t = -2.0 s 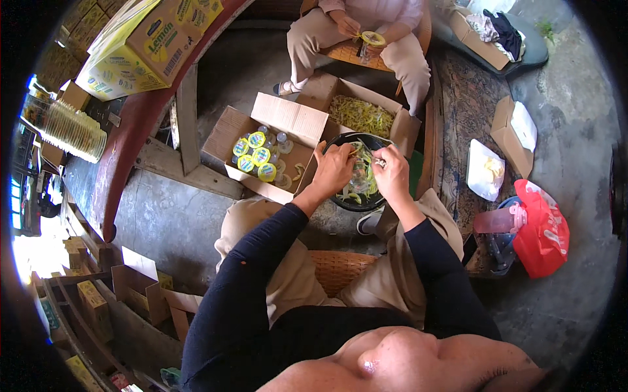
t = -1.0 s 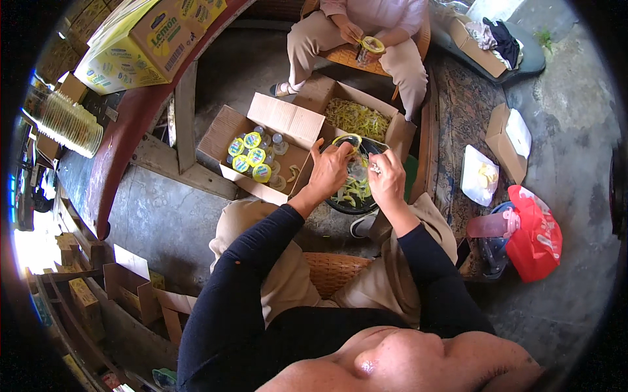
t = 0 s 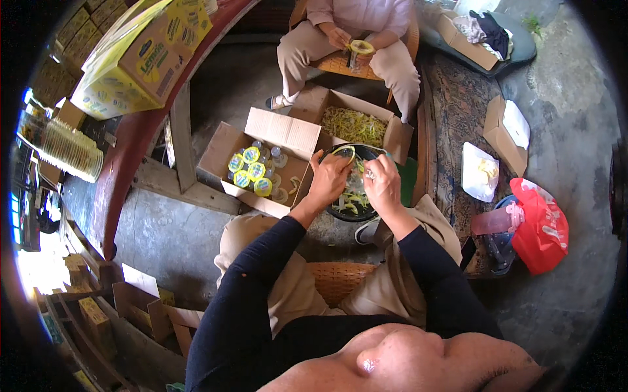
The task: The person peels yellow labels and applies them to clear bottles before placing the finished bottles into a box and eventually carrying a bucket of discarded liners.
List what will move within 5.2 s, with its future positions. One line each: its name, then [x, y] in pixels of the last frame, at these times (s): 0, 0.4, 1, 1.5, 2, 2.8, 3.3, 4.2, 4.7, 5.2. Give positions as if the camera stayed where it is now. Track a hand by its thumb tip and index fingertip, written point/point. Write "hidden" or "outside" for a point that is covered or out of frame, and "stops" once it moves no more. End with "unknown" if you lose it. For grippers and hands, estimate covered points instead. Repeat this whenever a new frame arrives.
clear plastic cup with yellow rim: [350, 167] [350, 168] [350, 171] [347, 168] [338, 161] [350, 161] [349, 169] [353, 134] [337, 145] [325, 131]
small metal knife: [366, 171] [367, 165] [363, 171] [363, 171] [365, 170] [374, 165] [365, 167] [374, 153] [370, 163] [366, 169]
left hand: [348, 167]/[349, 161] [350, 176]/[351, 169] [350, 172]/[349, 171] [349, 171]/[347, 170] [341, 167]/[341, 162] [349, 173]/[354, 167] [346, 175]/[353, 168] [340, 147]/[345, 143] [353, 158]/[346, 145] [339, 146]/[324, 137]
right hand: [367, 173]/[368, 167] [368, 169]/[369, 164] [365, 173]/[365, 166] [365, 174]/[366, 168] [365, 172]/[366, 167] [370, 166]/[371, 162] [369, 167]/[370, 163] [375, 159]/[379, 156] [372, 166]/[374, 162] [369, 172]/[370, 166]

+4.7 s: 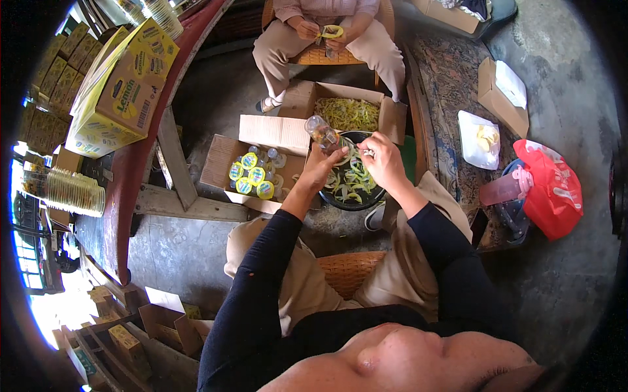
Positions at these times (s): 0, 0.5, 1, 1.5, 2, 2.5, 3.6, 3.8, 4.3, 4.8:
clear plastic cup with yellow rim: [326, 137] [312, 126] [320, 129] [307, 126] [305, 128] [311, 129] [306, 133] [311, 135] [322, 137] [308, 130]
small metal knife: [361, 150] [357, 156] [352, 156] [356, 161] [350, 164] [358, 159] [351, 165] [350, 163] [352, 157] [355, 162]
left hand: [344, 148]/[336, 136] [328, 138]/[312, 132] [334, 142]/[326, 136] [323, 137]/[308, 130] [322, 136]/[304, 133] [326, 139]/[310, 135] [319, 138]/[307, 132] [321, 139]/[310, 134] [328, 145]/[315, 136] [319, 136]/[308, 126]
right hand: [364, 153]/[365, 148] [361, 160]/[361, 154] [358, 160]/[358, 155] [360, 163]/[360, 155] [356, 167]/[355, 160] [361, 163]/[361, 156] [354, 165]/[354, 159] [353, 164]/[355, 160] [354, 160]/[357, 156] [358, 162]/[359, 157]

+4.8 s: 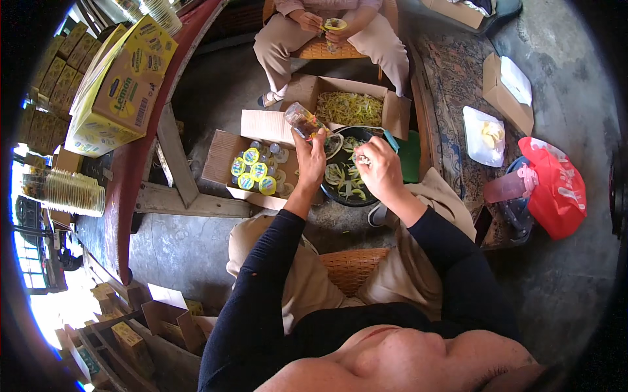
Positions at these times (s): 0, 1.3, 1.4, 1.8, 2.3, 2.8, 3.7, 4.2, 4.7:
clear plastic cup with yellow rim: [309, 125] [312, 139] [316, 138] [317, 137] [241, 152] hidden hidden [36, 170] [27, 199]
small metal knife: [358, 158] [356, 138] [358, 141] [357, 144] [360, 144] [360, 141] [364, 149] [361, 155] [338, 165]
left hand: [321, 131]/[309, 121] [301, 130]/[317, 128] [303, 130]/[319, 128] [307, 129]/[318, 125] [256, 149]/[234, 140] unknown
right hand: [361, 158]/[362, 153] [363, 148]/[365, 143] [362, 149]/[364, 144] [365, 150]/[365, 144] [368, 145]/[367, 140] [368, 145]/[368, 140] [373, 153]/[374, 148] [369, 158]/[370, 153] [346, 166]/[347, 160]

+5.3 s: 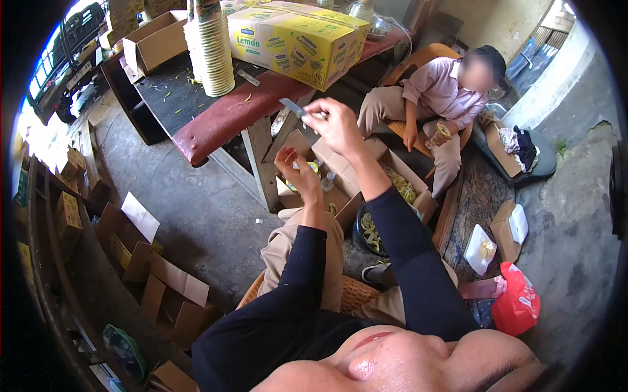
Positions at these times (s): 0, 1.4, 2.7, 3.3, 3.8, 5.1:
small metal knife: [297, 110] [262, 88] stops
large bunch of yellow label scraps: hidden [385, 222] [385, 222] [379, 231] [373, 230] [398, 203]
left hand: [298, 153]/[287, 146] [374, 169]/[371, 163] [368, 188]/[367, 171] [375, 193]/[374, 177] [375, 191]/[372, 177] [376, 188]/[371, 176]
right hand: [308, 117]/[309, 110] [410, 224]/[415, 219] [382, 223]/[383, 208] [382, 226]/[393, 225] [364, 219]/[371, 223] [398, 210]/[398, 205]

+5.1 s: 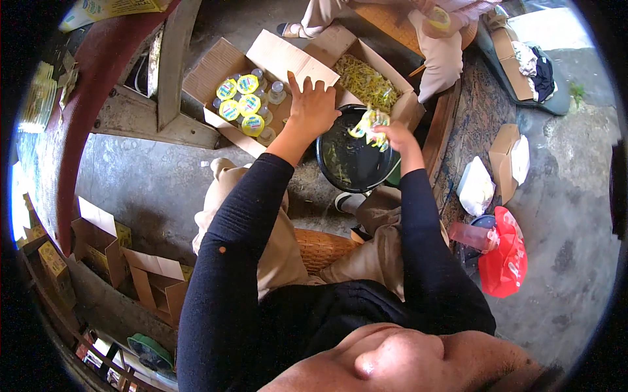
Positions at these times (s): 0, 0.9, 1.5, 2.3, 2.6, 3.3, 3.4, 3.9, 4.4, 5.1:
small bunch of yellow label scraps: hidden hidden hidden [351, 150] [348, 132] [352, 145] [353, 147] [355, 156] [370, 128] [390, 90]
left hand: [336, 113]/[327, 95] [338, 112]/[330, 93] [333, 110]/[325, 89] [331, 103]/[321, 84] [329, 103]/[319, 85] [329, 103]/[320, 84] [329, 102]/[320, 83] [330, 102]/[320, 83] [326, 102]/[317, 83] [326, 98]/[316, 79]
right hand: [372, 128]/[372, 120] [367, 114]/[370, 111] [325, 147]/[331, 139] [352, 149]/[353, 147] [343, 130]/[354, 125] [342, 168]/[343, 164] [345, 171]/[347, 168] [352, 157]/[352, 155] [369, 126]/[367, 119] [391, 83]/[400, 77]

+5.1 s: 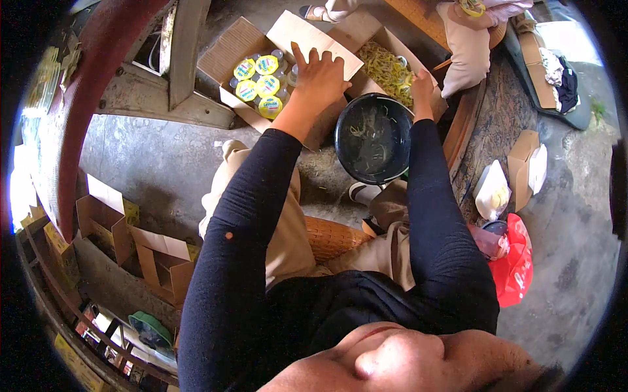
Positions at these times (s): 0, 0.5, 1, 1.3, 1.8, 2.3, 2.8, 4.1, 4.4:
small bunch of yellow label scraps: hidden hidden hidden hidden hidden [368, 140] [415, 78] hidden hidden
right hand: [412, 74]/[422, 68] [368, 107]/[371, 103] [353, 136]/[353, 132] [371, 131]/[380, 128] [355, 151]/[356, 149] [367, 143]/[368, 141] [404, 80]/[411, 73] [347, 150]/[352, 143] [353, 142]/[354, 136]

